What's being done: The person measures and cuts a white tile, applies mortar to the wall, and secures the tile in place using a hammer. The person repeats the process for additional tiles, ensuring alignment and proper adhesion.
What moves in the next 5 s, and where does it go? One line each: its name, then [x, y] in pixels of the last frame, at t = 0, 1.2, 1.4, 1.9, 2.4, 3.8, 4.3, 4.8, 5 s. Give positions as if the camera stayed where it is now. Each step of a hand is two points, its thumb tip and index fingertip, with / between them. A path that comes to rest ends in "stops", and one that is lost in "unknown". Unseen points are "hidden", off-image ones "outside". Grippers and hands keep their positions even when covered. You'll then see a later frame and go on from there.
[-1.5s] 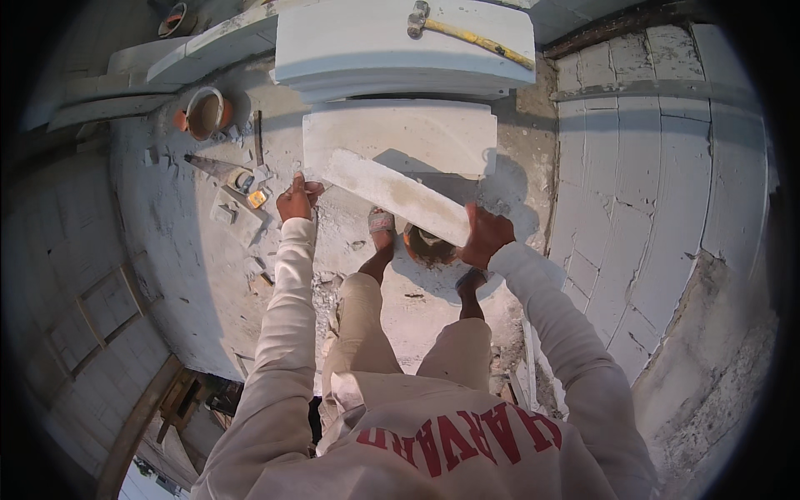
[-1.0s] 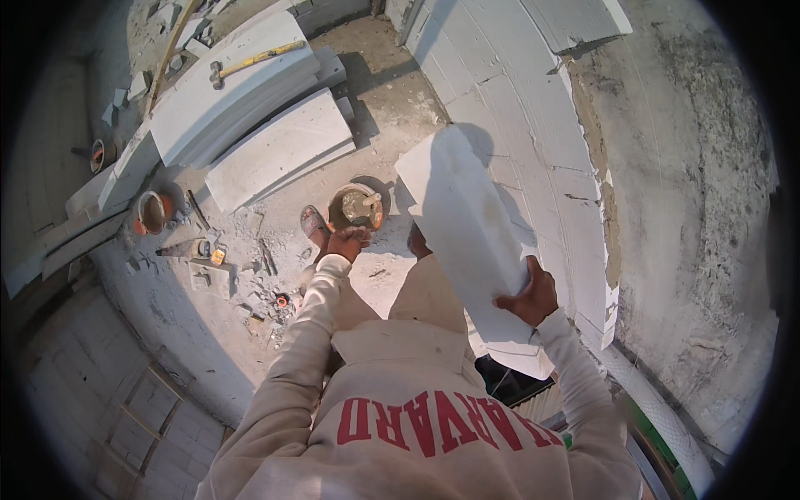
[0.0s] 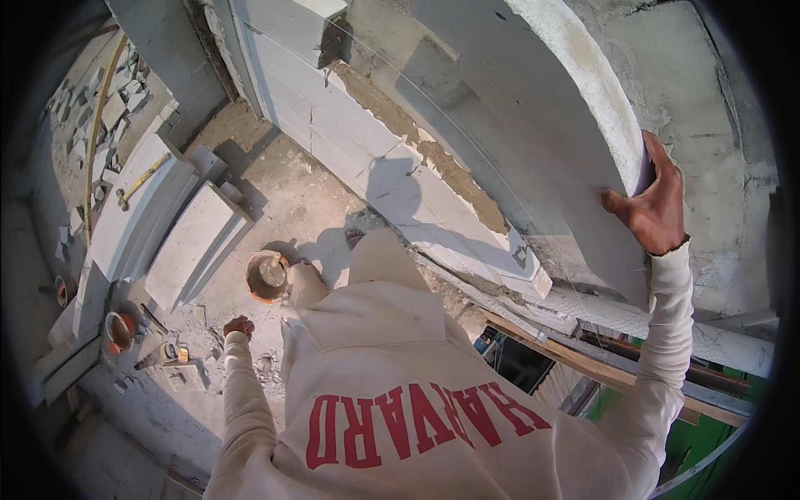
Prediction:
white concrete block: [569, 131] [441, 135] [429, 123] [415, 110] [422, 122] [409, 141] stops
left hand: [241, 316]/[248, 317] [298, 374]/[302, 370] [297, 368]/[300, 364] [280, 347]/[287, 343] [275, 267]/[278, 265] [404, 78]/[344, 69] [356, 19]/[344, 14] [339, 24]/[340, 10] [332, 22]/[333, 9]
right hand: [613, 196]/[630, 136] [479, 170]/[489, 129] [466, 156]/[477, 115] [451, 141]/[463, 99] [450, 136]/[459, 99] [495, 234]/[503, 228] [490, 228]/[499, 222] [493, 228]/[497, 221] [523, 241]/[516, 237]

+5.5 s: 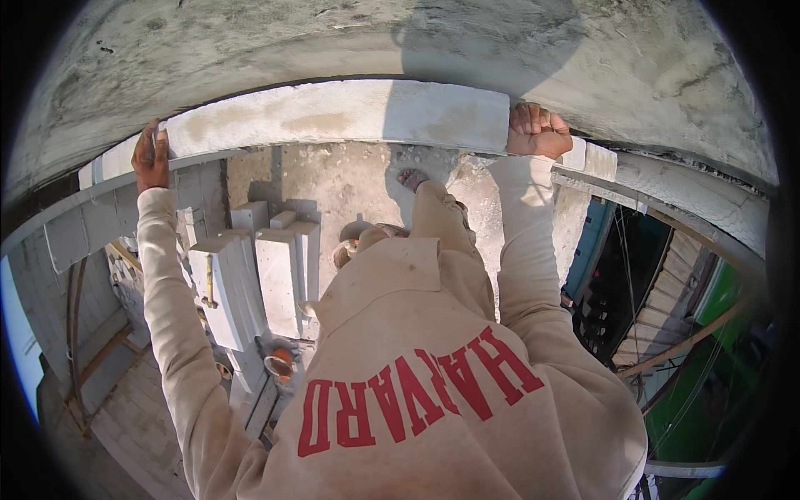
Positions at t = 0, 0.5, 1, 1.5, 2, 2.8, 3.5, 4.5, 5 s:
white concrete block: [335, 115] [350, 105] [321, 78] stops
yellow-handled hammer: [210, 281] [210, 281] [210, 281] [231, 282] [266, 282] [583, 200] [471, 166] [238, 134] [336, 134]
left hand: [160, 135]/[156, 122] [169, 151]/[146, 144] [400, 318]/[413, 321] [486, 332]/[494, 330] [342, 323]/[344, 322] [303, 63]/[284, 57] [299, 69]/[279, 63] [200, 85]/[196, 82] [200, 86]/[196, 83]
right hand: [551, 117]/[547, 132] [525, 156]/[514, 175] [293, 238]/[306, 229] [225, 268]/[215, 268] [294, 288]/[307, 280] [591, 238]/[574, 249] [509, 200]/[515, 208] [320, 141]/[361, 162] [405, 180]/[433, 202]

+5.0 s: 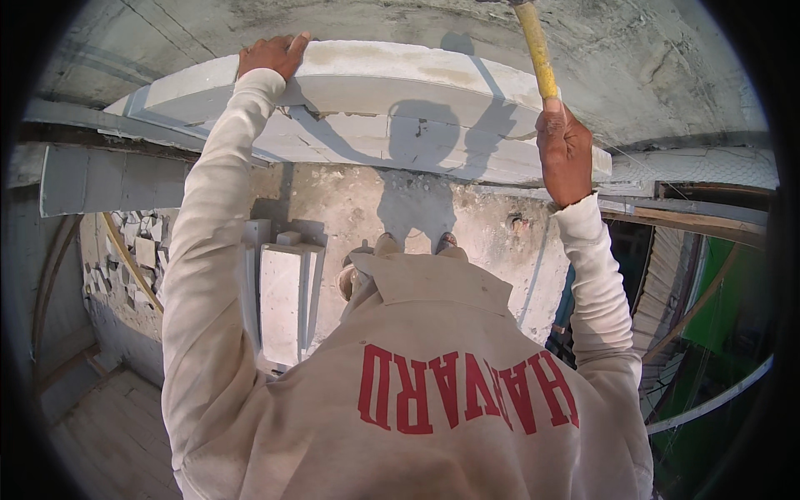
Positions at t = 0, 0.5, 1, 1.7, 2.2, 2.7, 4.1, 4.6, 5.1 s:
yellow-handled hammer: [539, 52] [511, 78] [566, 184] [554, 325] [562, 321] [503, 381] [509, 357] [530, 347] [566, 306]
left hand: [308, 39]/[289, 42] [311, 36]/[293, 38] [332, 47]/[324, 35] [525, 102]/[519, 99] [688, 201]/[686, 199] [700, 258]/[696, 261] [695, 275]/[689, 276] [690, 244]/[685, 241] [565, 118]/[556, 131]
right hand: [540, 105]/[539, 137] [507, 109]/[509, 132] [519, 190]/[527, 214] [528, 341]/[513, 351] [536, 330]/[523, 341] [488, 388]/[481, 396] [493, 368]/[485, 378] [512, 358]/[507, 369] [546, 319]/[541, 333]

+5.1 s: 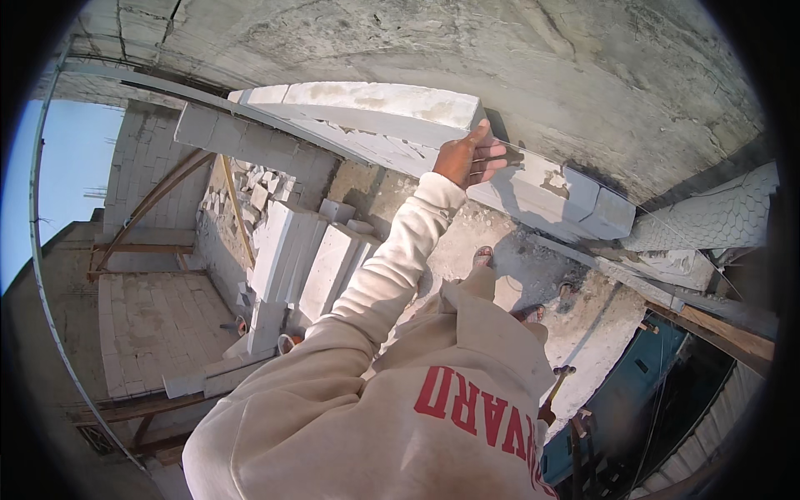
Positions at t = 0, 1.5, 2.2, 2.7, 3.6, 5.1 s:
yellow-handled hammer: [555, 389] [342, 76] [517, 183] [505, 159] [509, 179] [513, 168]
left hand: [483, 127]/[493, 146] [372, 91]/[338, 114] [370, 94]/[338, 116] [367, 96]/[337, 117] [371, 92]/[339, 111] [367, 95]/[365, 116]
right hand: [538, 396]/[525, 408] [390, 92]/[414, 103] [556, 249]/[540, 272] [523, 209]/[498, 221] [519, 213]/[495, 225] [546, 216]/[528, 238]

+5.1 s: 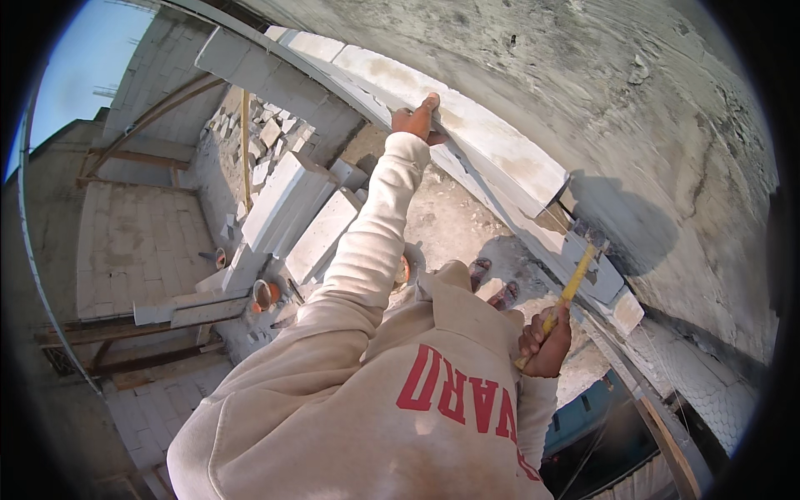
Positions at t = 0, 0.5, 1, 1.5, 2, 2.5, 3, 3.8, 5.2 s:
yellow-handled hammer: [574, 281] [545, 258] [537, 284] [500, 340] [370, 264] [324, 225] stops
orange and black tape measure: hidden hidden hidden hidden [359, 356] [359, 356] [363, 359] [352, 295] [400, 178]
left hand: [434, 94]/[420, 112] [433, 93]/[427, 109] [425, 91]/[422, 100] [400, 193]/[403, 196] [349, 335]/[352, 338] [368, 352]/[370, 358] [374, 357]/[367, 363] [361, 300]/[368, 302] [404, 166]/[400, 165]
right hand: [571, 304]/[548, 319] [544, 287]/[516, 298] [526, 314]/[506, 333] [499, 357]/[497, 375] [385, 279]/[394, 280] [339, 214]/[336, 206] [340, 212]/[338, 200] [361, 293]/[370, 296] [608, 331]/[606, 326]

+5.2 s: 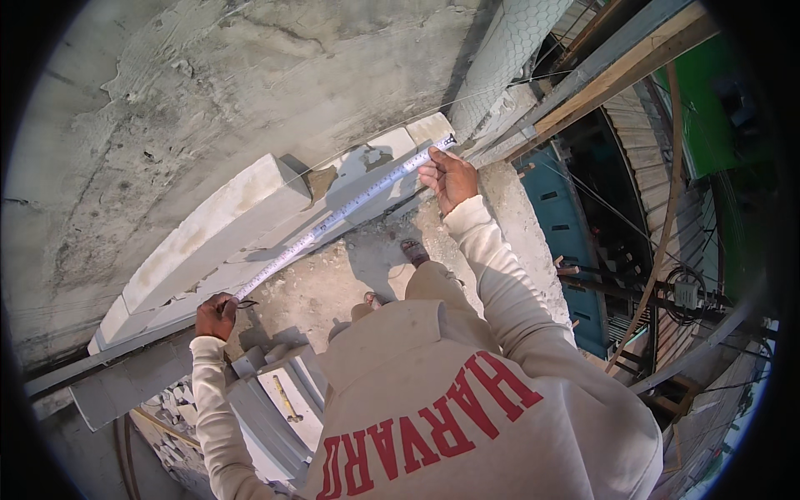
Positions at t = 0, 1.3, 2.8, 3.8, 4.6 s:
orange and black tape measure: [228, 305] [250, 238] [249, 240] [366, 377] [420, 449]
left hand: [232, 301]/[232, 304] [260, 232]/[252, 239] [259, 233]/[251, 238] [370, 373]/[374, 371] [423, 442]/[424, 434]
right hand: [435, 151]/[431, 152] [448, 111]/[446, 114] [447, 116]/[444, 121] [450, 176]/[449, 179] [333, 305]/[337, 303]

